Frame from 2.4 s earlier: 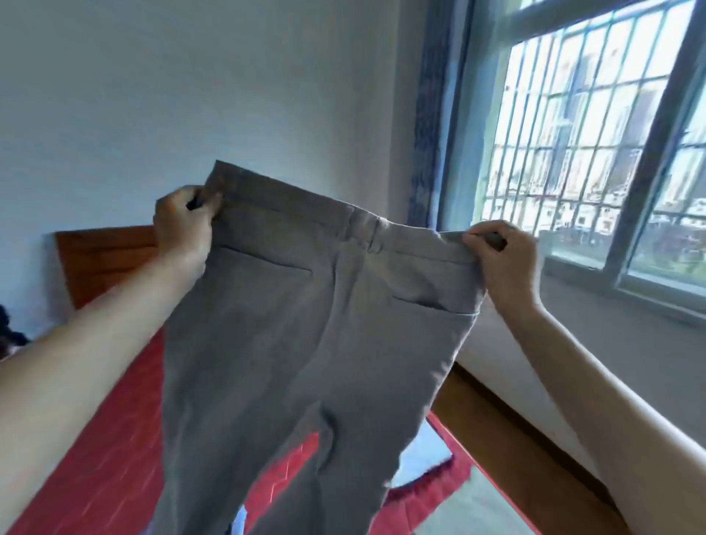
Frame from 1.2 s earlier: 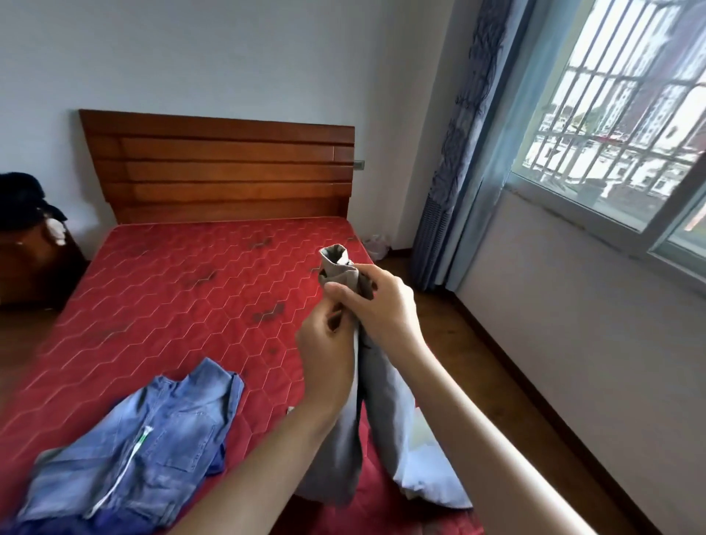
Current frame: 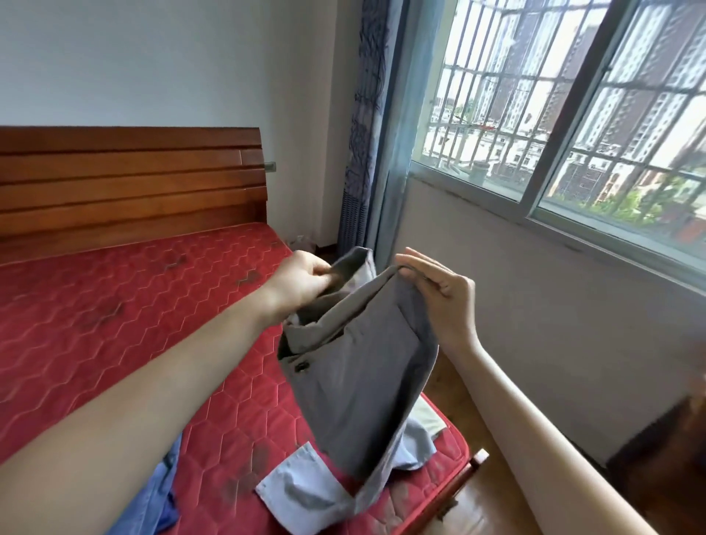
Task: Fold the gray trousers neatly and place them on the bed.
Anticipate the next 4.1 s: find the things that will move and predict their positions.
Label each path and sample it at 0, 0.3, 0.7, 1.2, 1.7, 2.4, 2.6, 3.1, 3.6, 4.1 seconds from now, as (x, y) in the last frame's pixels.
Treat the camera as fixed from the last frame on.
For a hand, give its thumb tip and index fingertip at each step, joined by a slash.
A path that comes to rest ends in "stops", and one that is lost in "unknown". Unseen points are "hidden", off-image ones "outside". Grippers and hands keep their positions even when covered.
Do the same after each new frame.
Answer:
gray trousers: (359, 397) (355, 363) (361, 351) (363, 333) (330, 393) (321, 408) (317, 404) (322, 422) (341, 436) (339, 301)
left hand: (346, 274)/(332, 298) (241, 268)/(230, 237) (245, 313)/(243, 311) (241, 264)/(240, 261) (236, 309)/(233, 304) (313, 336)/(311, 316) (324, 347)/(297, 316) (304, 378)/(305, 352) (309, 398)/(327, 365) (259, 162)/(258, 155)
right hand: (404, 273)/(400, 257) (462, 244)/(461, 236) (439, 209)/(436, 200) (457, 188)/(458, 178) (418, 297)/(415, 294) (320, 336)/(306, 329) (322, 328)/(286, 335) (371, 340)/(358, 328) (381, 365)/(390, 365) (370, 146)/(364, 155)

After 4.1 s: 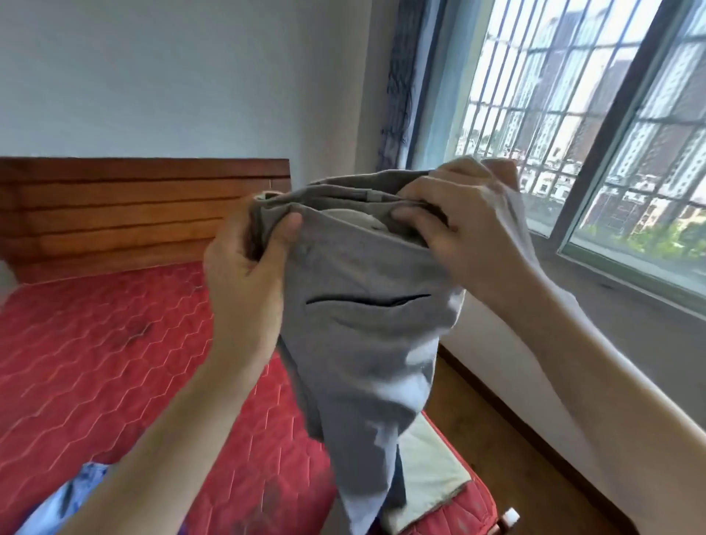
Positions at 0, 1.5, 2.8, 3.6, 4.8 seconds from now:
gray trousers: (364, 353) (265, 439) (240, 364) (240, 415) (260, 448)
left hand: (293, 213)/(292, 207) (214, 267)/(217, 266) (208, 308)/(212, 306) (217, 407)/(211, 404) (272, 527)/(264, 533)
right hand: (401, 198)/(393, 205) (340, 296)/(340, 285) (263, 305)/(262, 302) (254, 386)/(260, 376) (311, 504)/(316, 497)

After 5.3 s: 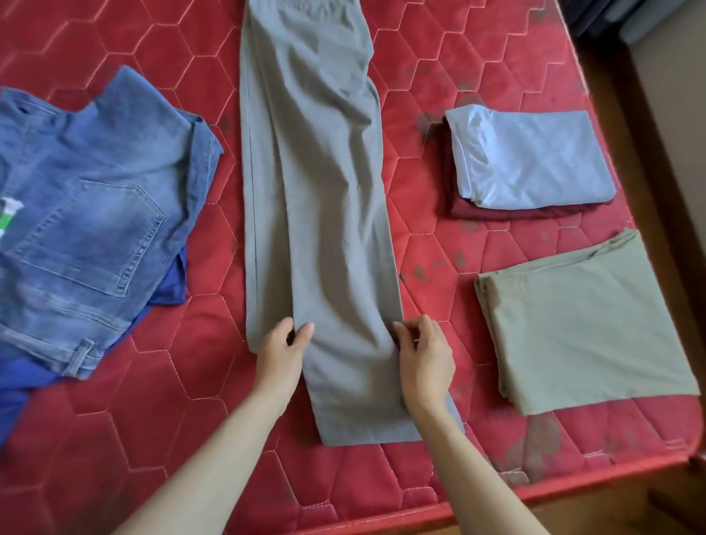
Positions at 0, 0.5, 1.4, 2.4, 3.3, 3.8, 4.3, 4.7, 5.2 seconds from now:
gray trousers: (329, 204) (306, 197) (314, 214) (306, 183) (305, 215) (304, 235) (294, 280) (303, 264) (316, 221)
left hand: (310, 324)/(301, 345) (254, 331)/(254, 341) (257, 359)/(247, 331) (345, 189)/(327, 172) (266, 364)/(265, 342) (284, 417)/(288, 407) (251, 513)/(257, 500) (253, 467)/(246, 429) (392, 192)/(369, 182)
right hand: (402, 322)/(408, 332) (363, 335)/(379, 355) (411, 354)/(421, 344) (438, 178)/(436, 183) (372, 409)/(398, 420) (367, 423)/(367, 421) (363, 509)/(371, 519) (377, 456)/(401, 426) (401, 224)/(434, 174)

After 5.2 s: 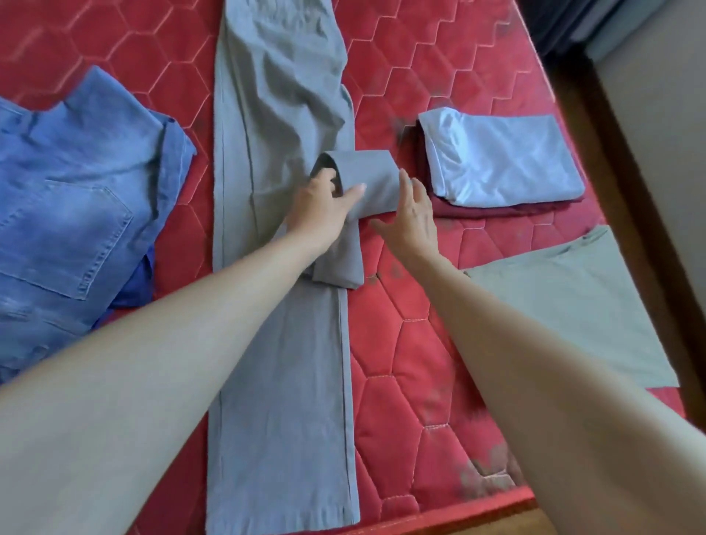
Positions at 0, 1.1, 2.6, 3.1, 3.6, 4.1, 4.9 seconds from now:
gray trousers: (287, 215) (274, 249) (275, 247) (279, 241) (285, 229) (285, 229) (296, 194)
left hand: (362, 185)/(340, 178) (223, 503)/(222, 506) (223, 501)/(216, 482) (215, 509)/(207, 492) (223, 395)/(220, 351) (224, 214)/(214, 168) (232, 83)/(222, 77)
right hand: (375, 220)/(405, 170) outside (345, 514)/(343, 508) (360, 506)/(367, 496) (309, 397)/(331, 350) (332, 203)/(347, 159) (343, 110)/(346, 115)

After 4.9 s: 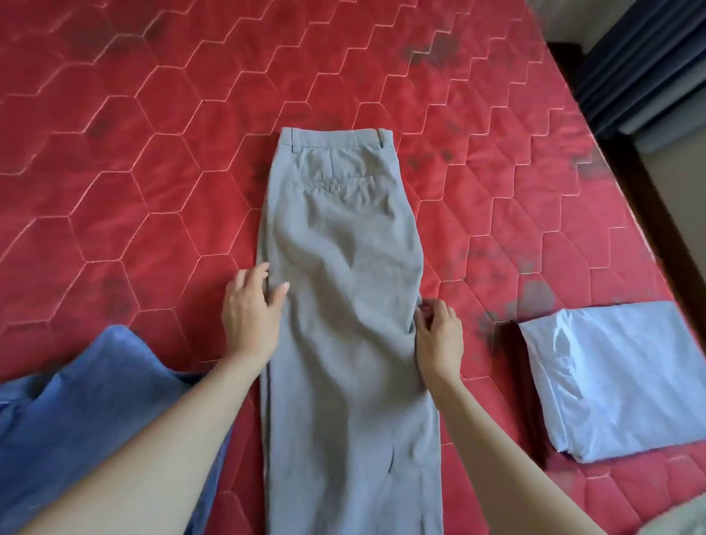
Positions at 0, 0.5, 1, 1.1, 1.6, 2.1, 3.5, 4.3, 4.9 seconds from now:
gray trousers: (347, 381) (351, 387) (346, 378) (347, 379) (341, 369) (342, 368) (336, 362) stops
left hand: (281, 283)/(266, 270) (261, 256)/(254, 263) (329, 289)/(323, 257) (326, 292)/(318, 261) (384, 267)/(389, 232) (380, 261)/(375, 226) (397, 210)/(407, 184) (359, 225)/(354, 193) (352, 500)/(339, 448)
right hand: (419, 308)/(419, 307) (424, 308)/(422, 319) (435, 301)/(433, 314) (449, 312)/(445, 326) (446, 312)/(434, 282) (459, 298)/(445, 280) (407, 274)/(428, 250) (406, 275)/(427, 251) (407, 498)/(426, 452)

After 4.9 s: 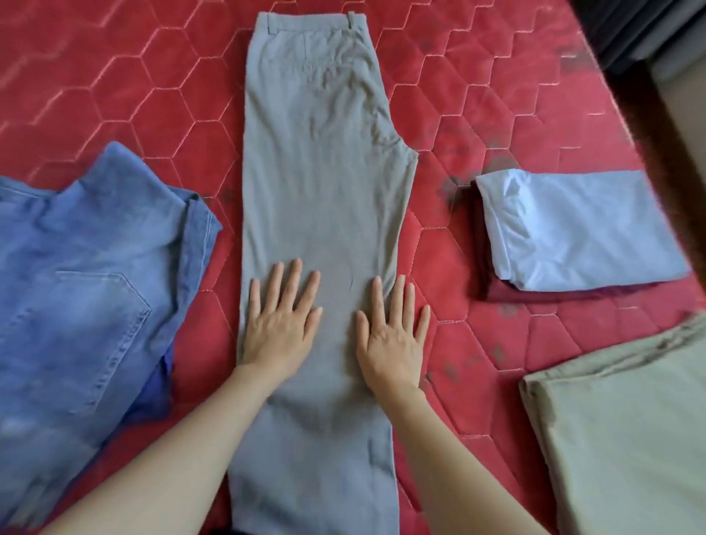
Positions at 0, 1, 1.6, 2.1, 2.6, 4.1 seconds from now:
gray trousers: (322, 254) (322, 254) (322, 254) (322, 254) (330, 283) (342, 318)
left hand: (316, 312)/(309, 280) (297, 426)/(293, 378) outside unknown
right hand: (363, 313)/(382, 279) (311, 422)/(310, 379) outside unknown

